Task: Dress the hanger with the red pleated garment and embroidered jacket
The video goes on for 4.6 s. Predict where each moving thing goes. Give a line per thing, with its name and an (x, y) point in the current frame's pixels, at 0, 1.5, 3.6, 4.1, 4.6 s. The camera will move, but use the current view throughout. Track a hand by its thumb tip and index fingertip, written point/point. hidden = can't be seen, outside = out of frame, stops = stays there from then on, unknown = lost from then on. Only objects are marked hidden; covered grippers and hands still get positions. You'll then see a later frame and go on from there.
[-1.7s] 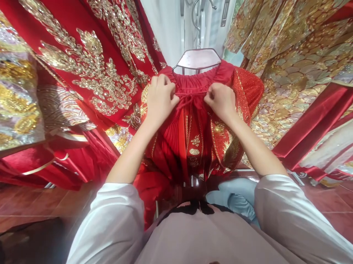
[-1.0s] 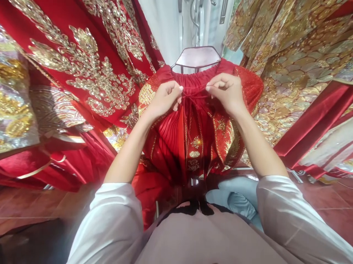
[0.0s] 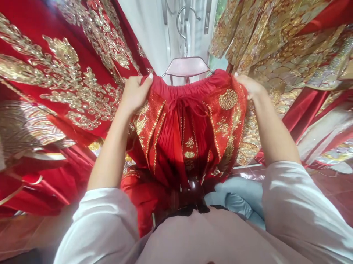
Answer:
red gold-embroidered jacket: (143, 198) (143, 198) (143, 198) (99, 248) (28, 234)
left hand: (157, 74)/(142, 91) (149, 82)/(151, 89) unknown
right hand: (229, 75)/(234, 85) (224, 80)/(232, 88) (165, 182)/(157, 181) (118, 190)/(111, 186) (121, 142)/(109, 143)

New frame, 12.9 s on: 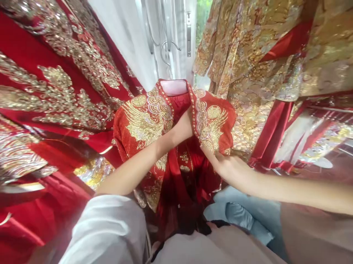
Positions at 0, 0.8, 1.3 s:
red gold-embroidered jacket: (171, 128) (177, 133) (181, 135)
right hand: (220, 161)/(202, 146) (196, 79)/(200, 90) (211, 110)/(216, 98)

